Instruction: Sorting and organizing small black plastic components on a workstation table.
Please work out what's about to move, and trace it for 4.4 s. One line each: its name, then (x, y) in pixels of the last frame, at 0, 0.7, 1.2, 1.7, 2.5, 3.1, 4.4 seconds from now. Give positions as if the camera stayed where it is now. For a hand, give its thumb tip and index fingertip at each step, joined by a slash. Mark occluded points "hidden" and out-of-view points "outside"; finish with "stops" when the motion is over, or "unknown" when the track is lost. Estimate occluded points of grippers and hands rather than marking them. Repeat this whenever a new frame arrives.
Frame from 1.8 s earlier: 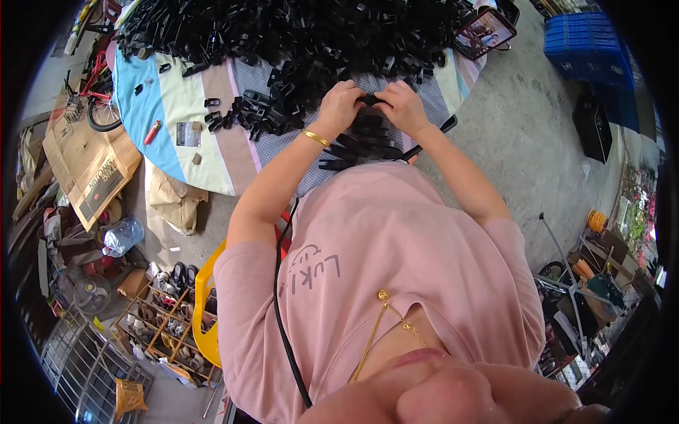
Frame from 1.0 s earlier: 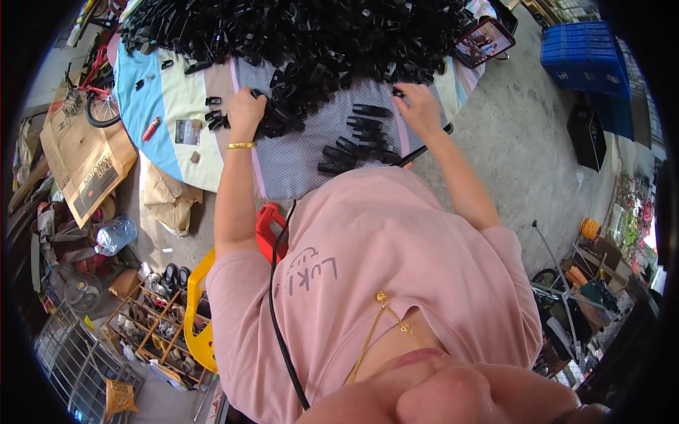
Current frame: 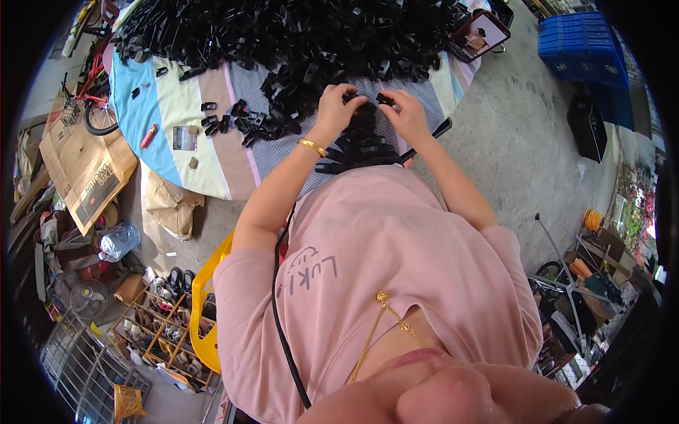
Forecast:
long black plastic clip: (351, 98) (356, 104) (363, 109) (363, 109) (363, 109) (363, 109) hidden
small black plastic insert: (385, 100) (365, 104) hidden hidden hidden hidden hidden
long black plastic clip: hidden hidden hidden hidden (356, 91) (367, 100) hidden
small black plastic insert: hidden hidden (393, 70) (394, 76) (378, 99) (390, 96) hidden
left hand: (362, 101)/(355, 89) (352, 108)/(353, 101) (296, 57)/(290, 59) (296, 54)/(281, 61) (346, 93)/(345, 85) (354, 101)/(360, 93) (356, 169)/(359, 125)
right hand: (382, 106)/(383, 93) (373, 110)/(369, 100) (386, 79)/(401, 63) (393, 83)/(396, 69) (383, 96)/(383, 89) (388, 103)/(390, 94) (361, 136)/(358, 115)

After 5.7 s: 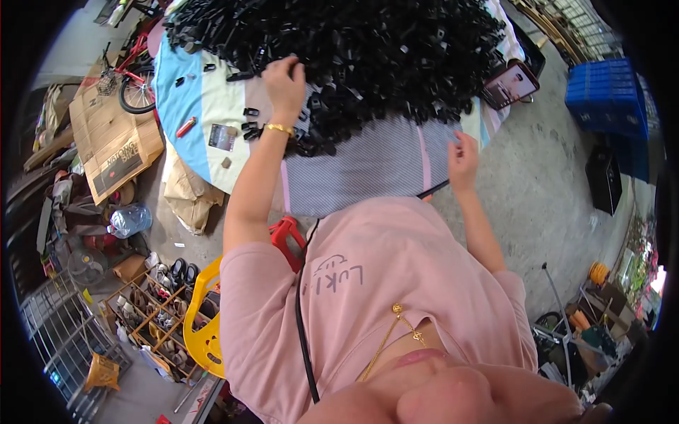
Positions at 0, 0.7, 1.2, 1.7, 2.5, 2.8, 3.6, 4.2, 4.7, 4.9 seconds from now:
handful of black plastic clips: hidden hidden (244, 18) (268, 46) hidden hidden hidden hidden hidden hidden
long black plastic clip: hidden hidden hidden hidden (338, 93) (366, 155) (372, 166) (382, 166) stops
small black plastic insert: hidden hidden hidden hidden (410, 120) (409, 123) (406, 165) (399, 169) (394, 168) hidden
left hand: (300, 65)/(296, 60) (232, 0)/outside (249, 13)/(240, 11) (274, 46)/(266, 36) (344, 94)/(336, 77) (370, 167)/(361, 149) (365, 161)/(378, 145) (371, 170)/(373, 159) stops
right hand: (453, 143)/(459, 135) (406, 137)/(416, 114) (404, 134)/(413, 110) (401, 131)/(410, 107) (405, 122)/(411, 115) (399, 117)/(406, 114) (403, 173)/(405, 164) (400, 176)/(400, 165) (397, 176)/(396, 165) (387, 173)/(385, 161)

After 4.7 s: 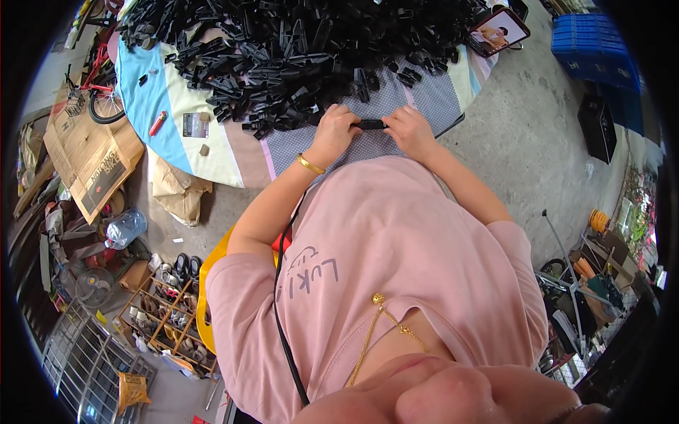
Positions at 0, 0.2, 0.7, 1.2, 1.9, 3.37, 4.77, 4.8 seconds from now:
long black plastic clip: (367, 124) (367, 123) (376, 135) stops
long black plastic clip: hidden hidden (371, 100) (379, 115) (373, 113) (387, 133) stops
left hand: (357, 131)/(357, 123) (360, 130)/(358, 122) (353, 96)/(364, 86) (368, 119)/(369, 108) (360, 117)/(362, 108) (376, 99)/(372, 73) (360, 105)/(364, 96) (361, 105)/(365, 97)
right hand: (386, 133)/(384, 121) (375, 131)/(372, 119) (376, 91)/(369, 77) (389, 106)/(382, 98) (385, 121)/(385, 111) (395, 103)/(401, 98) (384, 108)/(382, 99) (380, 108)/(378, 99)

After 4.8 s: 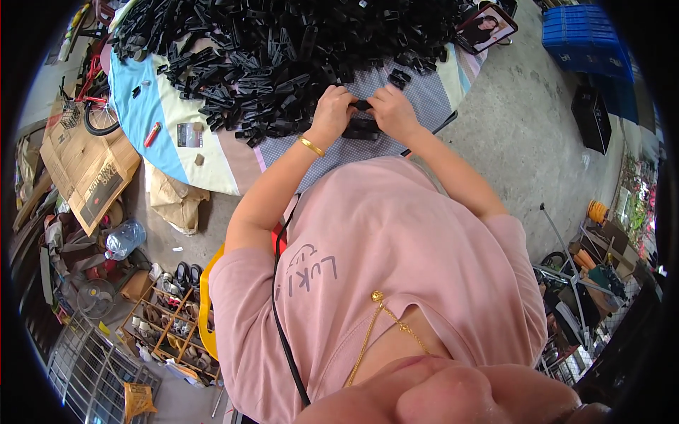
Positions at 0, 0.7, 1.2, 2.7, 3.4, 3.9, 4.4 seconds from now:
long black plastic clip: (361, 105) (371, 130) stops
long black plastic clip: hidden (303, 90) (365, 119) (378, 119) stops
left hand: (351, 109)/(355, 101) (295, 91)/(290, 78) (357, 110)/(356, 101) (299, 50)/(279, 43) (345, 92)/(349, 86) (360, 106)/(363, 94) (369, 100)/(383, 86)
right hand: (370, 112)/(368, 102) (393, 87)/(396, 77) (392, 89)/(394, 77) (398, 81)/(399, 67) (367, 110)/(361, 104) (382, 106)/(382, 97) (392, 119)/(394, 111)

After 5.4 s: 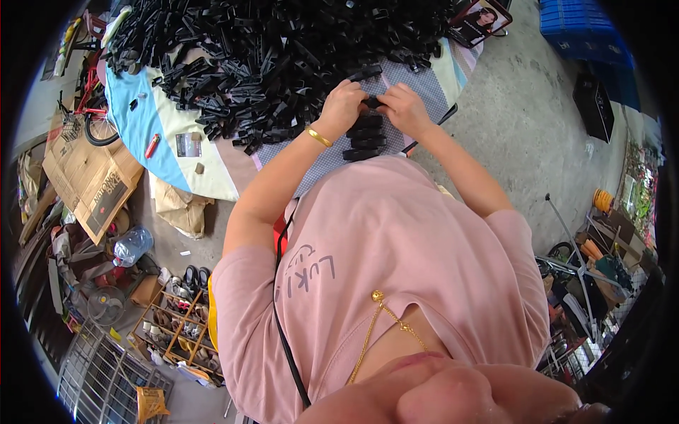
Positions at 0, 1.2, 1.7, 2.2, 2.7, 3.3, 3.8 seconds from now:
long black plastic clip: (366, 73) (373, 91) (377, 96) (374, 95) (375, 90) (383, 93) (371, 112)
left hand: (363, 106)/(365, 98) (366, 100)/(369, 92) (366, 99)/(368, 94) (365, 96)/(368, 91) (370, 99)/(366, 92) (370, 99)/(368, 92) (363, 125)/(363, 99)
right hand: (381, 109)/(379, 98) (386, 82)/(384, 80) (388, 102)/(385, 91) (381, 101)/(375, 89) (385, 96)/(379, 82) (403, 98)/(398, 88) (367, 134)/(365, 96)

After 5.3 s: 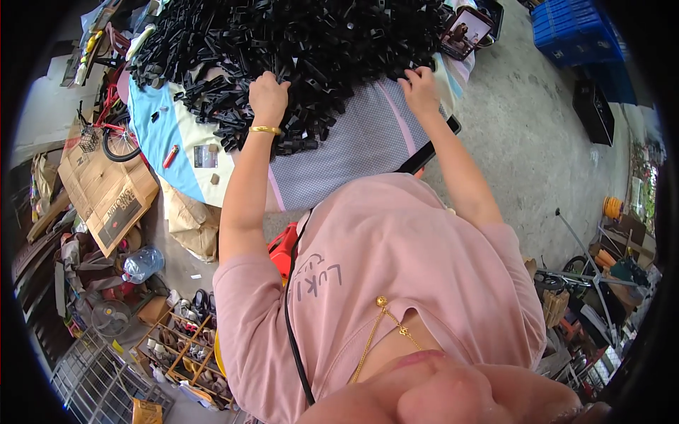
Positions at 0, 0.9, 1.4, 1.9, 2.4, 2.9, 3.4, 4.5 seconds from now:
long black plastic clip: hidden (364, 116) (368, 130) (373, 132) (375, 134) (372, 138) (377, 143) (377, 143)
small black plastic insert: hidden (396, 115) (388, 125) (388, 132) (388, 135) (385, 135) hidden hidden
left hand: (287, 84)/(273, 79) (356, 124)/(355, 117) (363, 130)/(365, 115) (365, 138)/(365, 130) (364, 141)/(364, 133) (364, 148)/(364, 138) (293, 88)/(284, 83) (364, 137)/(363, 120)
right hand: (403, 80)/(409, 70) (403, 121)/(394, 110) (387, 132)/(388, 123) (389, 140)/(387, 129) (389, 142)/(387, 131) (380, 141)/(377, 129) (385, 80)/(388, 70) (382, 122)/(383, 116)

